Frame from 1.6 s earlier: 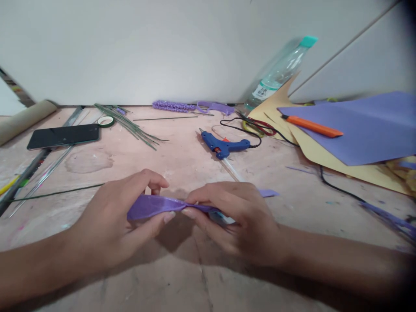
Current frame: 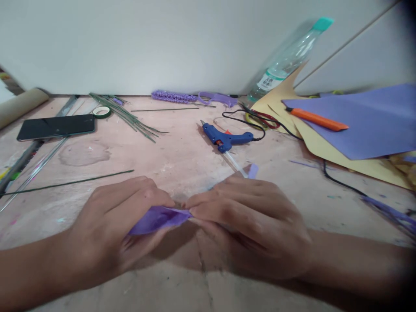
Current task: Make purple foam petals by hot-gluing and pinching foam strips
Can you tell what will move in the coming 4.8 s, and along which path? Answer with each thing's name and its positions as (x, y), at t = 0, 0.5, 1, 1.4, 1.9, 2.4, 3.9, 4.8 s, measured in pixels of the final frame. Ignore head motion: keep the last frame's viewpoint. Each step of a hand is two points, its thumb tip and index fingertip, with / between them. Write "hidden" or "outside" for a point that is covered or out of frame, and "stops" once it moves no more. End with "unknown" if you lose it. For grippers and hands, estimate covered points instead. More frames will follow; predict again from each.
long purple foam strip: (182, 215) (184, 221) (181, 220) (183, 220) (180, 220) (178, 223) (183, 230) (186, 234)
left hand: (171, 218)/(176, 215) (178, 229)/(179, 218) (178, 230)/(177, 216) (181, 223)/(174, 214) (176, 220)/(172, 217) (184, 227)/(177, 222) (177, 220)/(181, 241) (180, 224)/(180, 244)
right hand: (196, 209)/(194, 223) (192, 220)/(192, 221) (202, 212)/(197, 227) (191, 221)/(194, 219) (201, 214)/(198, 229) (194, 220)/(191, 224) (190, 209)/(191, 223) (196, 211)/(195, 226)

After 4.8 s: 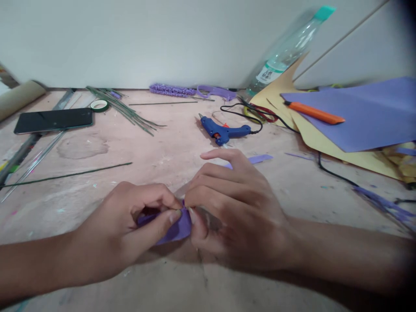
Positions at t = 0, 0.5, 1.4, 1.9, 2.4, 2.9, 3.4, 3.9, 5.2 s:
long purple foam strip: (183, 219) (182, 217) (181, 219) (196, 216) (194, 197) (182, 212) (182, 218) (194, 201) (196, 195)
left hand: (177, 211)/(178, 230) (176, 207)/(177, 224) (173, 209)/(174, 223) (172, 212)/(171, 228) (174, 194)/(165, 207) (182, 203)/(177, 215) (174, 211)/(178, 227) (167, 197)/(165, 211) (198, 250)/(190, 225)
right hand: (193, 198)/(192, 212) (190, 200)/(189, 212) (186, 201)/(184, 205) (208, 173)/(208, 183) (235, 170)/(230, 179) (193, 202)/(191, 210) (190, 206)/(188, 212) (234, 153)/(241, 166) (191, 156)/(202, 170)

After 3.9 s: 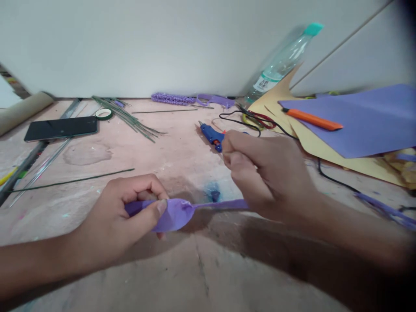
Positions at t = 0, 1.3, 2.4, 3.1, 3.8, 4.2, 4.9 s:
long purple foam strip: (194, 207) (195, 201) (146, 196) (158, 214) (151, 197) (151, 194) (182, 182)
left hand: (167, 203)/(166, 216) (198, 256)/(191, 231) (158, 178)/(146, 203) (175, 193)/(157, 215) (165, 171)/(155, 200) (166, 173)/(157, 200) (160, 200)/(178, 193)
right hand: (232, 161)/(238, 174) (191, 164)/(200, 178) (182, 183)/(179, 187) (175, 203)/(175, 210) unknown

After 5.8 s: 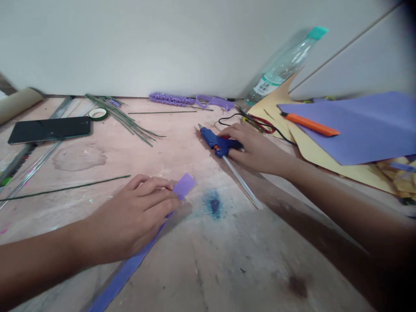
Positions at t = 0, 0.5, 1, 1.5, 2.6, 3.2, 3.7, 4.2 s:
long purple foam strip: (158, 231) (159, 231) (160, 230) (163, 221) (161, 223) (155, 225) (152, 236) (154, 238)
blue hot glue gun: (218, 144) (244, 154) (212, 195) (228, 168) (222, 163) (224, 162) (219, 168) (252, 185)
left hand: (164, 212)/(182, 207) (163, 213)/(179, 193) (163, 213)/(175, 191) (165, 213)/(178, 200) (165, 212)/(182, 193) (158, 208)/(174, 201) (160, 210)/(174, 200) (160, 220)/(182, 198)
right hand: (228, 151)/(216, 141) (233, 162)/(237, 156) (199, 209)/(199, 194) (209, 184)/(212, 173) (207, 173)/(210, 166) (209, 170)/(212, 166) (208, 171)/(214, 168) (232, 186)/(234, 181)

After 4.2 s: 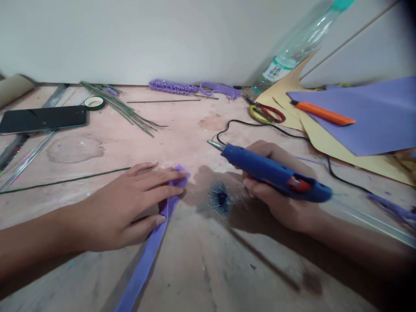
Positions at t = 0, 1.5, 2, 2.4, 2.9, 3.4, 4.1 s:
blue hot glue gun: (276, 175) (228, 219) (228, 219) (227, 219) (229, 218) (229, 215) (228, 211)
left hand: (163, 215)/(186, 192) (158, 202)/(172, 198) (158, 203)/(169, 199) (159, 203)/(170, 196) (159, 204)/(170, 195) (159, 203)/(171, 192) (159, 204)/(174, 187)
right hand: (243, 178)/(244, 173) (210, 218)/(217, 208) (216, 219)/(219, 207) (218, 222)/(221, 207) (213, 214)/(222, 206) (214, 214)/(224, 205) (216, 208)/(224, 201)

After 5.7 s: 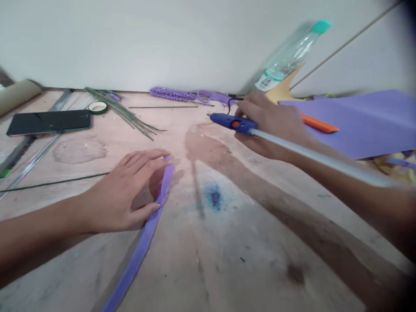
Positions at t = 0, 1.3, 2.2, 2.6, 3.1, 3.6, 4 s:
long purple foam strip: (150, 227) (123, 218) (136, 204) (132, 176) (182, 148) (182, 188) (185, 190)
blue hot glue gun: (235, 124) hidden (237, 135) stops
single green floral wire stem: (68, 179) (46, 169) (73, 172) stops
left hand: (159, 203)/(175, 164) (141, 204)/(156, 190) (149, 171)/(147, 178) (129, 108)/(128, 131) (129, 143)/(132, 133) (175, 204)/(163, 193) (174, 207)/(164, 206)
right hand: (238, 128)/(236, 122) (150, 155)/(150, 157) (124, 118)/(122, 95) (130, 164)/(139, 143) (187, 148)/(192, 157) (193, 193)/(174, 194) (183, 195)/(179, 191)

